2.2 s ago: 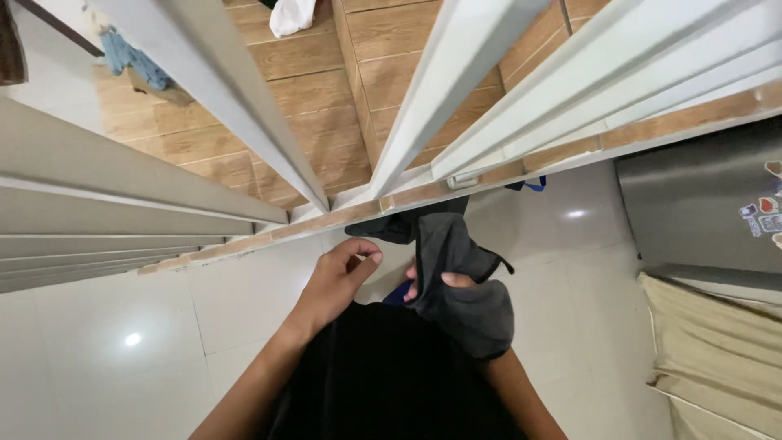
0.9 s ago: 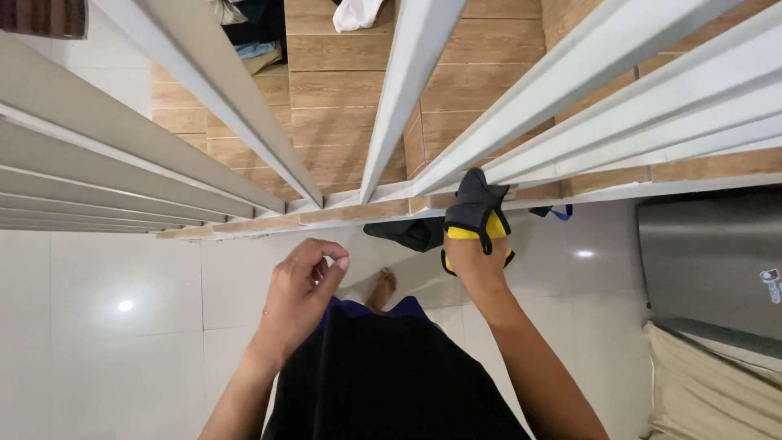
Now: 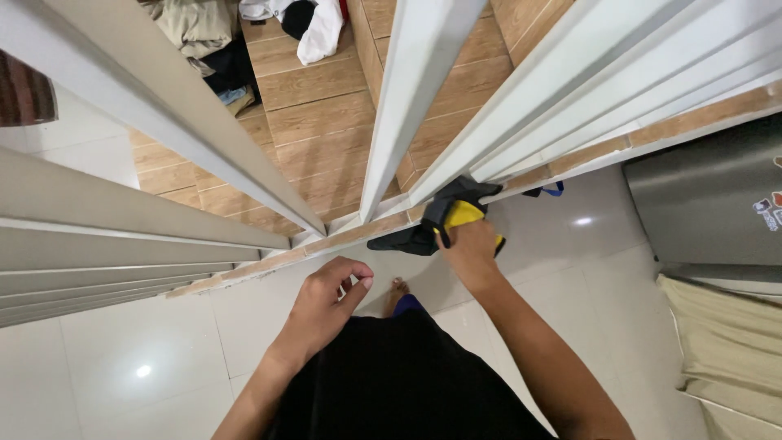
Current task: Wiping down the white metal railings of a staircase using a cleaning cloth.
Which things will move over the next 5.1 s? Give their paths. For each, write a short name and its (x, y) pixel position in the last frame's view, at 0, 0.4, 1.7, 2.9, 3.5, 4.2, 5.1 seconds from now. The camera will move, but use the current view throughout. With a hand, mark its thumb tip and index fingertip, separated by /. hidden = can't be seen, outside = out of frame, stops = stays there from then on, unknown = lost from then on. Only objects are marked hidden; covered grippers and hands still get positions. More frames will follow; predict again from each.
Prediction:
gray and yellow cleaning cloth: (457, 209) (466, 211) (452, 211) (436, 218) (432, 221) (422, 206) (456, 198)
left hand: (369, 280)/(367, 273) (360, 283)/(360, 275) (368, 298)/(369, 290) (365, 293)/(365, 285) (374, 295)/(374, 288) (368, 298)/(367, 290) (352, 299)/(351, 291)
right hand: (435, 231)/(445, 227) (464, 238)/(471, 240) (471, 226)/(470, 196) (447, 234)/(437, 205) (441, 233)/(434, 202) (433, 223)/(437, 186) (464, 218)/(459, 181)

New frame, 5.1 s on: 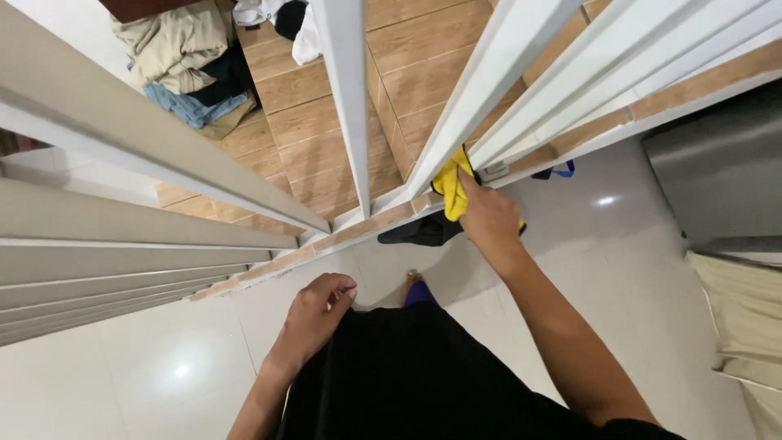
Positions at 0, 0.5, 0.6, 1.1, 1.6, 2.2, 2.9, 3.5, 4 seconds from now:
gray and yellow cleaning cloth: (455, 186) (453, 191) (448, 190) (427, 222) (497, 291) (476, 298) (431, 261) (413, 247) (440, 288)
left hand: (353, 293)/(352, 286) (353, 292)/(352, 285) (348, 293)/(347, 286) (364, 288)/(363, 281) (416, 268)/(418, 270) (430, 274)/(428, 259) (371, 252)/(391, 227) (309, 229)/(339, 204) (413, 257)/(434, 237)
right hand: (464, 205)/(456, 169) (469, 206)/(455, 172) (456, 205)/(447, 170) (430, 243)/(431, 205) (554, 263)/(490, 275) (551, 264)/(476, 271) (506, 253)/(483, 241) (538, 229)/(491, 215) (531, 271)/(473, 239)

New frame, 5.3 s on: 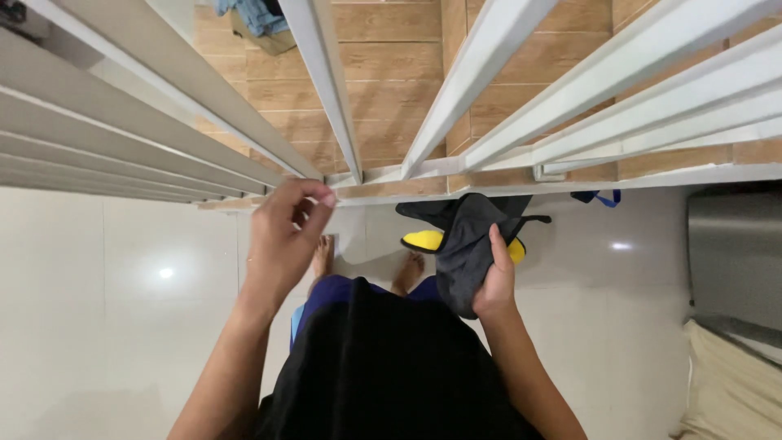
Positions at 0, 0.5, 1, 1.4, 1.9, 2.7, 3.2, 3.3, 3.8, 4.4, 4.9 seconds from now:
gray and yellow cleaning cloth: (470, 248) (466, 235) (426, 187) (427, 199) (410, 203) (397, 219) (398, 214) (398, 193) (395, 196) (396, 222) (400, 202)
left hand: (334, 202)/(329, 195) (226, 139)/(203, 147) (224, 121)/(208, 126) (224, 122)/(209, 130) (222, 120)/(203, 134) (223, 124)/(205, 134) (214, 118)/(198, 129) (209, 117)/(194, 132) (219, 120)/(201, 135) stops
right hand: (494, 228)/(472, 215) (464, 226)/(475, 221) (437, 196)/(452, 164) (437, 212)/(448, 175) (425, 206)/(426, 171) (397, 204)/(414, 175) (398, 197)/(403, 176) (406, 200)/(412, 171) (409, 206)/(424, 170) (401, 204)/(402, 198) (397, 203)/(406, 189)

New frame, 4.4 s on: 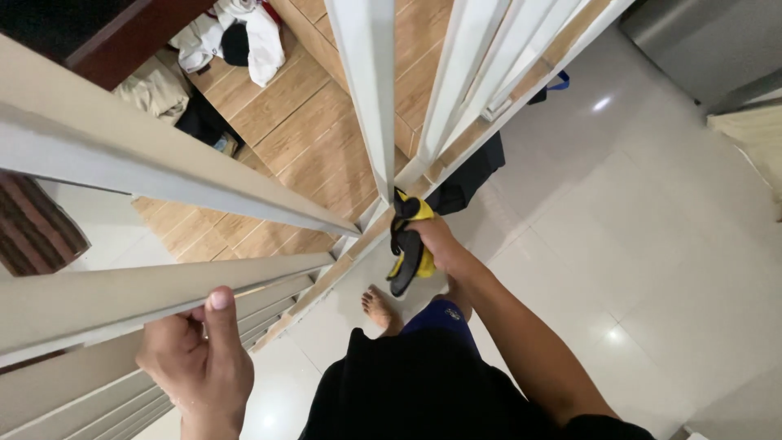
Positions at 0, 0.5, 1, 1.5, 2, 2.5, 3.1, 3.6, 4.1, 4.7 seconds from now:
gray and yellow cleaning cloth: (409, 241) (399, 224) (390, 218) (394, 219) (390, 220) (409, 195) (399, 219) (409, 196) (393, 231) (410, 200)
left hand: (217, 289)/(213, 302) (214, 289)/(211, 306) (216, 287)/(211, 304) (213, 291)/(209, 300) (207, 289)/(206, 292) (204, 288)/(201, 286) (207, 286)/(204, 298) (210, 288)/(208, 299) (207, 288)/(204, 295) (202, 287)/(197, 290)
right hand: (402, 224)/(398, 218) (398, 227)/(396, 211) (405, 222)/(394, 192) (404, 225)/(395, 190) (404, 228)/(396, 183) (421, 205)/(396, 170) (411, 222)/(395, 182) (417, 206)/(401, 164) (386, 220)/(382, 194) (421, 207)/(402, 167)

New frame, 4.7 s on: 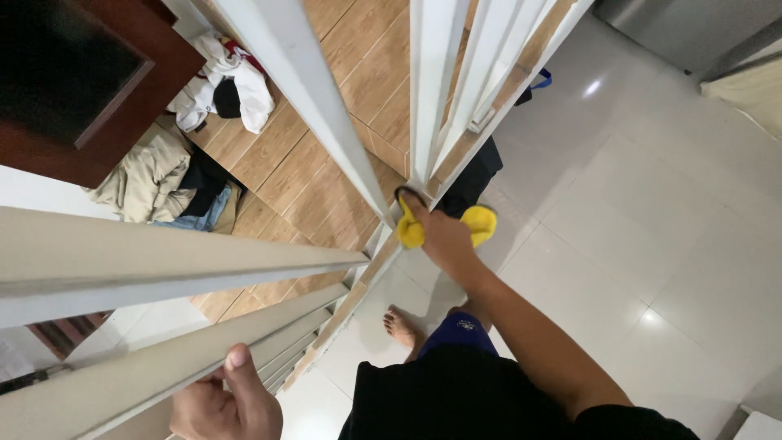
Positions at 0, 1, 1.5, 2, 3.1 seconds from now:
gray and yellow cleaning cloth: (418, 222) (458, 269) (579, 227) (596, 182) (481, 307)
left hand: (232, 344)/(228, 346) (413, 323)/(412, 314) (502, 179)/(460, 139) (494, 195)/(467, 160) (445, 324)/(445, 330)
right hand: (430, 228)/(406, 192) (458, 245)/(446, 235) (602, 199)/(568, 198) (611, 153)/(573, 158) (501, 304)/(466, 284)

